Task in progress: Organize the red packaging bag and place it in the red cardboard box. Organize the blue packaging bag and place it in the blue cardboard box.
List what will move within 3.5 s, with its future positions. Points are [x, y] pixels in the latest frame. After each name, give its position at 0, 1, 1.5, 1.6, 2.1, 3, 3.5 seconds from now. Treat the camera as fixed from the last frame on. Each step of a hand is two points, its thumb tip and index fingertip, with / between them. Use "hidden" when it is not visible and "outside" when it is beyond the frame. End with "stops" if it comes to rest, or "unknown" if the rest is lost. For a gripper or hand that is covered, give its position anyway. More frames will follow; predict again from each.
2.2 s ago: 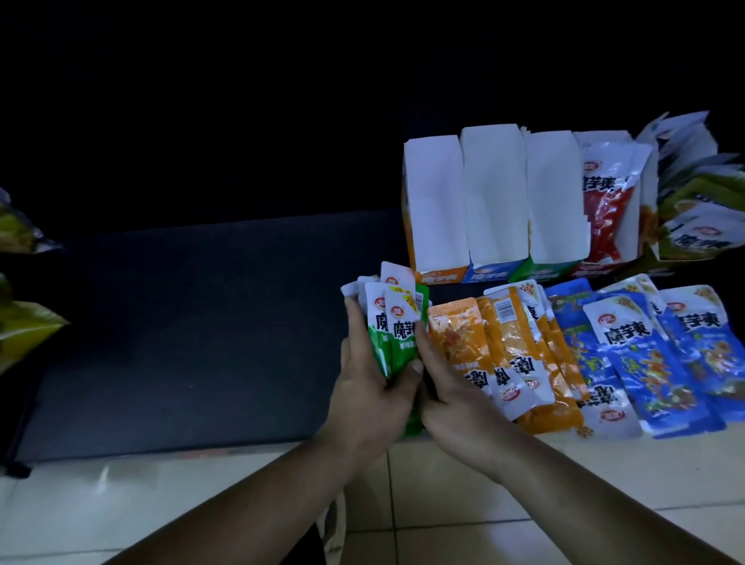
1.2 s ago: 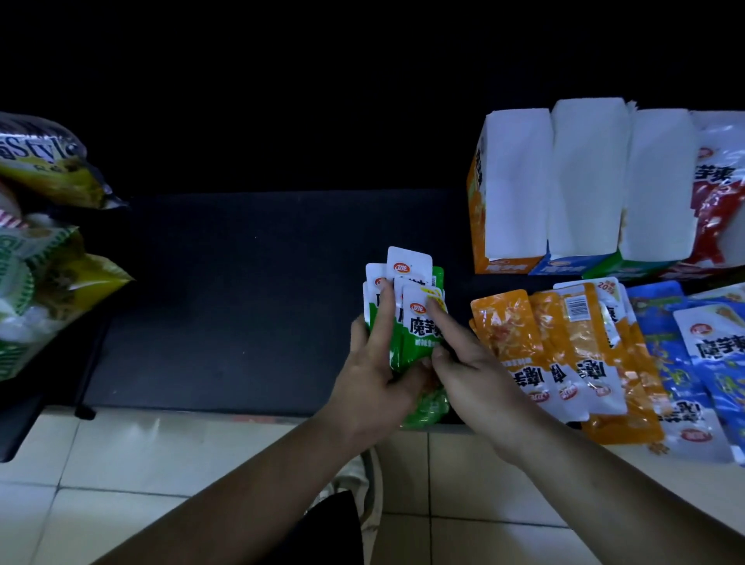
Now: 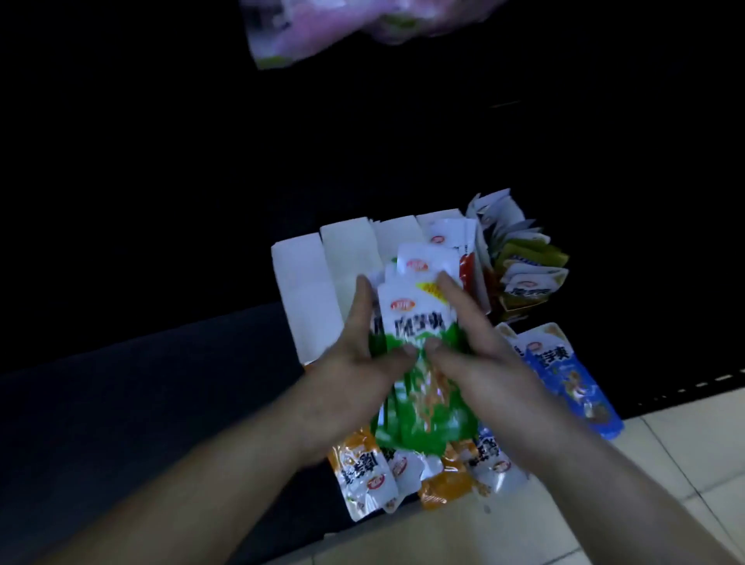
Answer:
bunch of green snack packets: [421, 355] [394, 238] [399, 263] stops
bunch of orange snack packets: [396, 475] [396, 475] [396, 475] [396, 475] [396, 475] [369, 434] [339, 437]
left hand: [419, 337]/[366, 253] [387, 266]/[368, 213] [376, 278]/[359, 240] [370, 288]/[356, 252] [338, 421]/[327, 386] [361, 477]/[336, 424] [326, 475]/[303, 427]
right hand: [421, 329]/[444, 257] [404, 265]/[437, 196] [402, 275]/[422, 241] [404, 272]/[429, 233] [370, 399]/[370, 373] [419, 451]/[409, 411] [380, 462]/[377, 406]

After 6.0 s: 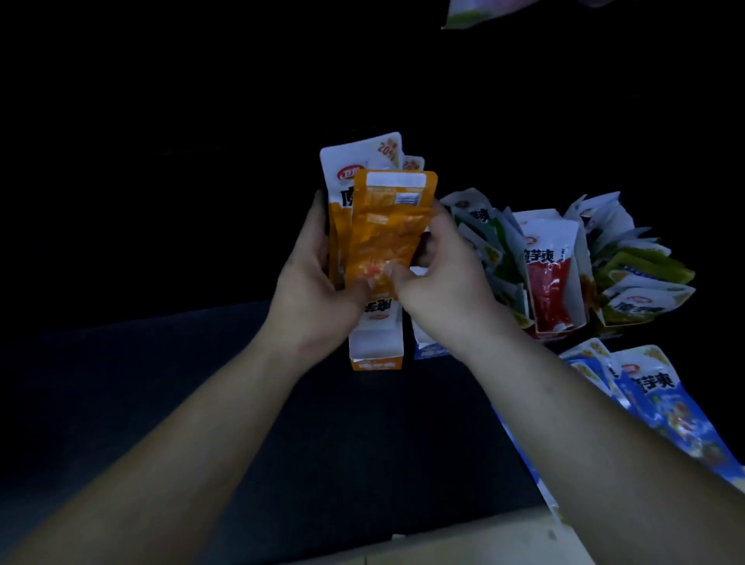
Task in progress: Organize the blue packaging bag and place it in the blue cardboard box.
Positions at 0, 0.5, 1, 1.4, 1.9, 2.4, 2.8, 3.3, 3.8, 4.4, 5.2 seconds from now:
bunch of blue snack packets: [593, 462] [593, 462] [593, 462] [628, 458] [594, 450] [584, 455] [580, 445] [582, 433] [604, 435] [618, 447] [674, 455]
bunch of blue snack packets: [658, 402] [658, 402] [658, 402] [665, 430] [620, 429] [594, 431] [595, 417] [603, 415] [614, 416] [625, 424] [650, 420]

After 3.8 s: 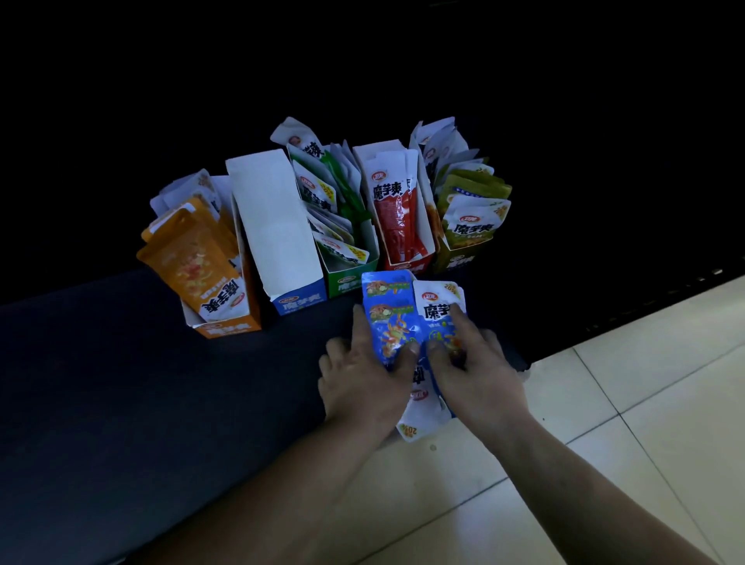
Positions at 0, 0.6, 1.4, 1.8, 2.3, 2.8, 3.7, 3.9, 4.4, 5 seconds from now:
bunch of blue snack packets: [398, 344] [408, 351] [431, 344] [383, 363] [392, 365] [398, 364] [421, 332] [422, 332] [341, 336] [269, 157]
bunch of blue snack packets: [440, 328] [449, 333] [463, 324] [420, 341] [423, 336] [352, 352] [381, 320] [364, 361] stops
left hand: [412, 341]/[355, 300] [416, 352]/[399, 331] [420, 356]/[400, 291] [378, 383]/[339, 307] [381, 366]/[340, 307] [355, 357]/[334, 318] [412, 334]/[384, 271] [409, 341]/[381, 271] [313, 358]/[306, 284] [247, 199]/[226, 159]
right hand: [439, 340]/[454, 302] [442, 354]/[458, 305] [437, 346]/[463, 307] [383, 375]/[442, 316] [383, 387]/[439, 324] [381, 381]/[431, 319] [433, 348]/[465, 295] [429, 351]/[460, 291] [337, 361]/[388, 279] [270, 199]/[270, 101]

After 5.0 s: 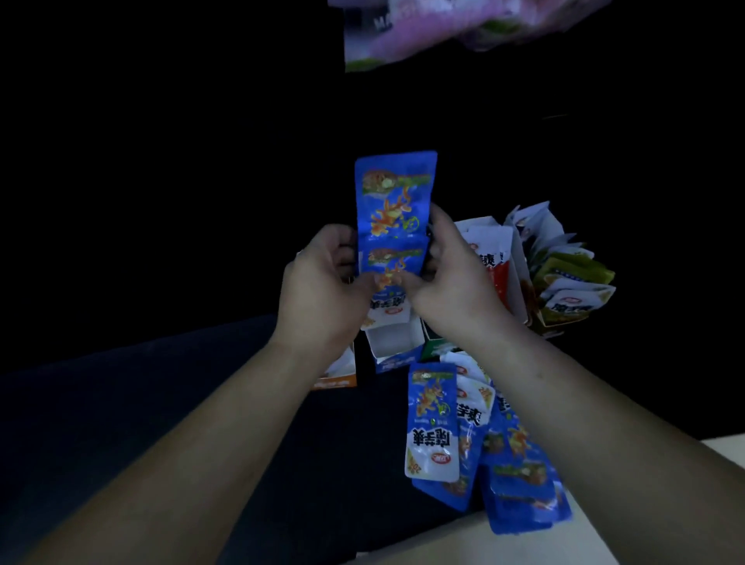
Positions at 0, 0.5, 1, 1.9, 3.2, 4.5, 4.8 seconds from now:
bunch of blue snack packets: [392, 239] [389, 294] [361, 277] stops
bunch of blue snack packets: [477, 437] [477, 437] [473, 436] [492, 436] [459, 457] [400, 290] [396, 292]
left hand: [376, 276]/[364, 243] [363, 291]/[354, 252] [431, 439]/[418, 398] [495, 441]/[468, 409] [453, 456]/[436, 394] [394, 308]/[363, 239] [379, 299]/[374, 251]
right hand: [394, 276]/[407, 198] [415, 282]/[437, 217] [484, 420]/[498, 396] [508, 440]/[523, 382] [461, 455]/[476, 394] [403, 297]/[428, 235] [398, 298]/[414, 254]

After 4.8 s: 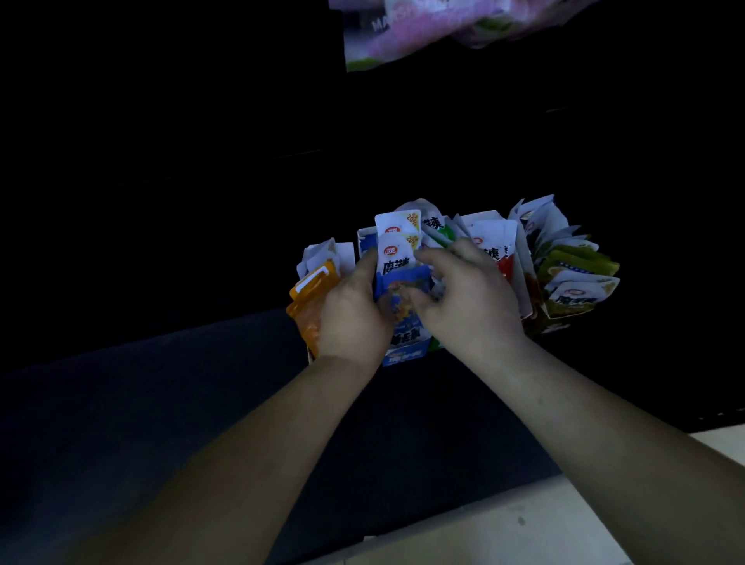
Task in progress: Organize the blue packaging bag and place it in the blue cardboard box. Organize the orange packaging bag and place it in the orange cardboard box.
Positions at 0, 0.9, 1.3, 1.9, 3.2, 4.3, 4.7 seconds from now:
bunch of orange snack packets: [312, 294] [316, 353] [280, 451] [227, 504] outside stops
orange cardboard box: [332, 274] [324, 370] [283, 475] [243, 523] [272, 506] stops
orange snack packet: hidden [290, 382] [216, 547] outside outside outside outside
orange snack packet: hidden hidden hidden hidden hidden [254, 524] [247, 550]
left hand: [385, 293]/[380, 246] [327, 444]/[334, 412] outside/[298, 559] outside/[218, 532] [234, 472]/[259, 469] [273, 546]/[266, 546] [246, 516]/[245, 481]
right hand: [404, 291]/[418, 248] [341, 407]/[336, 406] [282, 551]/[284, 511] [276, 525]/[267, 464] [327, 477]/[314, 447] [322, 440]/[317, 448] [344, 428]/[341, 438]

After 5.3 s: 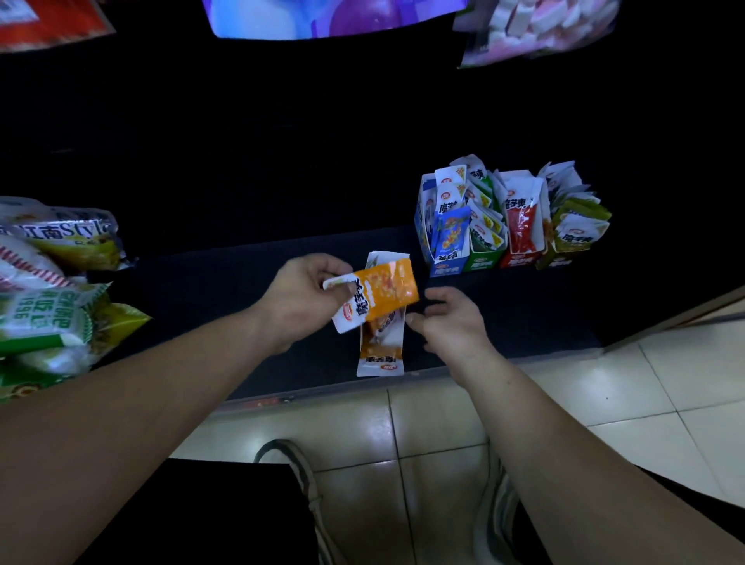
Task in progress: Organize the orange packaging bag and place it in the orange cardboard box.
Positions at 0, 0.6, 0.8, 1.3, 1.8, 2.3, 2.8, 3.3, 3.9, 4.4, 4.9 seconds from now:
bunch of orange snack packets: [382, 323] [382, 323] [382, 323] [382, 323] [382, 323] [382, 323] [382, 323] [382, 323] [382, 323] [382, 323] [377, 291]
orange snack packet: [381, 355] [382, 355] [383, 343] [385, 332] [389, 323] [384, 340] stops
orange snack packet: [372, 294] [396, 325] [402, 330] [392, 309] [392, 309] [384, 337] stops
orange snack packet: hidden hidden hidden hidden [391, 291] [381, 301] [382, 308] [396, 290] [376, 283] [382, 330] [382, 337]
left hand: [349, 285]/[354, 277] [392, 319]/[398, 299] [387, 328]/[393, 312] [378, 306]/[401, 303] [369, 303]/[385, 305] [365, 329]/[374, 330] [363, 320]/[367, 314] [370, 312]/[361, 304] [372, 260]/[370, 259] [377, 330]/[379, 322] [363, 327]/[373, 327]
right hand: [410, 312]/[426, 289] [380, 385]/[387, 330] [384, 345]/[388, 327] [386, 336]/[389, 312] [395, 327]/[393, 320] [399, 298]/[384, 284] [390, 293]/[400, 291] [436, 276]/[441, 266] [408, 310]/[394, 288] [408, 305]/[397, 295] [385, 291]/[386, 274]

